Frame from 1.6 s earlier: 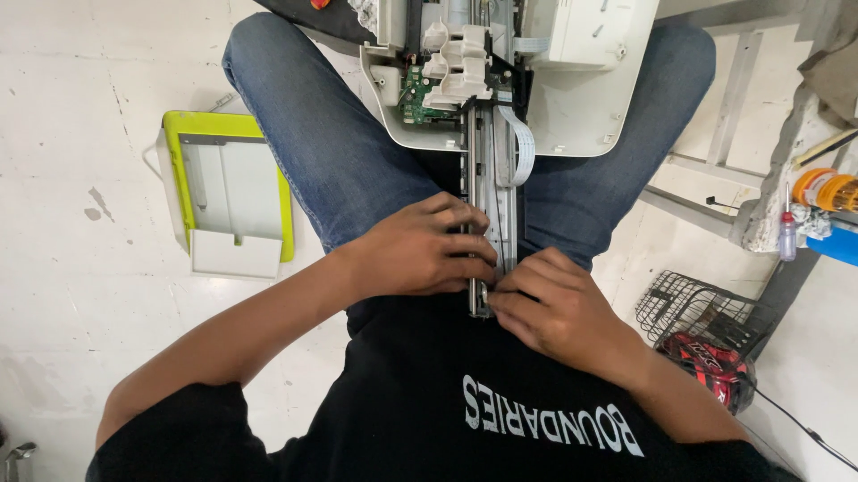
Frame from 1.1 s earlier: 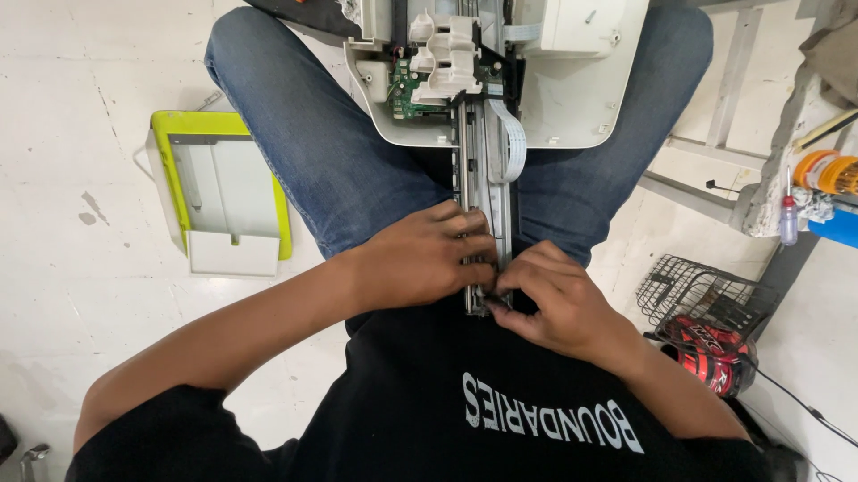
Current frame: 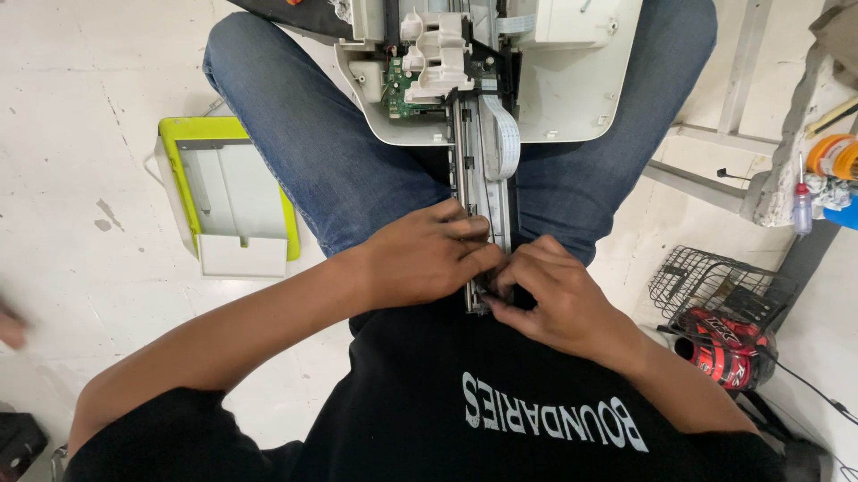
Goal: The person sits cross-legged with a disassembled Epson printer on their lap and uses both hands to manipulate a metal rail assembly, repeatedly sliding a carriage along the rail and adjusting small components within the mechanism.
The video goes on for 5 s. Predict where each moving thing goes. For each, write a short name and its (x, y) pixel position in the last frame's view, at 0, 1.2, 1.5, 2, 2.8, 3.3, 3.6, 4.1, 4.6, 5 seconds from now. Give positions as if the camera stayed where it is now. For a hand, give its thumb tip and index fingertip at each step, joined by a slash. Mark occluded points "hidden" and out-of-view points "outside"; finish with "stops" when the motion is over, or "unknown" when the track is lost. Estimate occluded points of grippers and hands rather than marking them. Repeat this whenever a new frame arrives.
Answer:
metal printer carriage rail assembly: (481, 175) (486, 174) (489, 174) (492, 170) (488, 168) (492, 167) (492, 165) stops
left hand: (481, 256)/(496, 254) (466, 300)/(486, 259) (469, 300)/(485, 263) (480, 294)/(509, 262) (472, 300)/(506, 254) (478, 285)/(514, 244) (488, 275)/(545, 229) (485, 287)/(558, 223) (491, 288)/(558, 210) (493, 286)/(554, 215)
right hand: (488, 297)/(502, 292) (494, 298)/(501, 274) (496, 294)/(503, 278) (507, 291)/(516, 282) (502, 296)/(517, 269) (502, 294)/(508, 278) (506, 292)/(510, 279) (508, 290)/(522, 278) (514, 279)/(511, 259) (507, 282)/(501, 274)

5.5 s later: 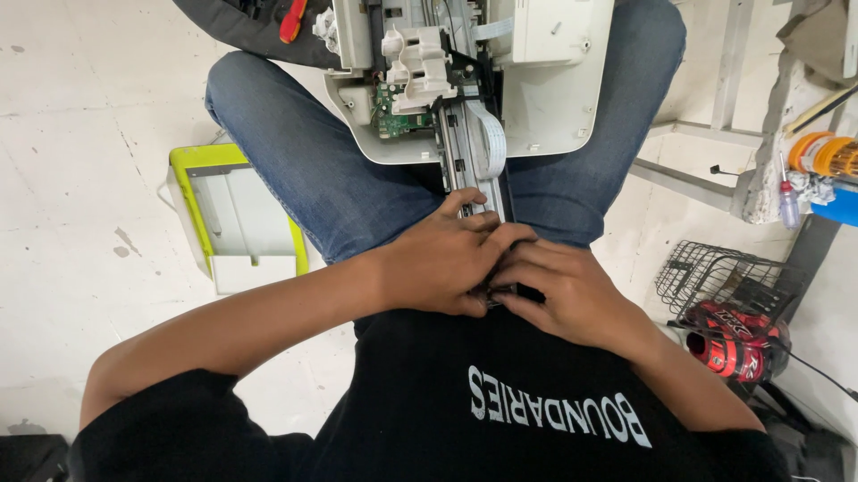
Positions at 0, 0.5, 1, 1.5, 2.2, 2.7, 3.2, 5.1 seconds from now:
left hand: (483, 298)/(526, 230) (480, 290)/(524, 230) (483, 289)/(526, 218) (479, 291)/(511, 200) (481, 284)/(497, 239) (481, 289)/(482, 251) (475, 287)/(479, 257) unknown
right hand: (496, 295)/(493, 284) (494, 298)/(492, 297) (503, 280)/(499, 261) (499, 264)/(495, 243) (509, 285)/(496, 270) (492, 290)/(490, 279) (478, 292)/(494, 288) (491, 306)/(493, 300)

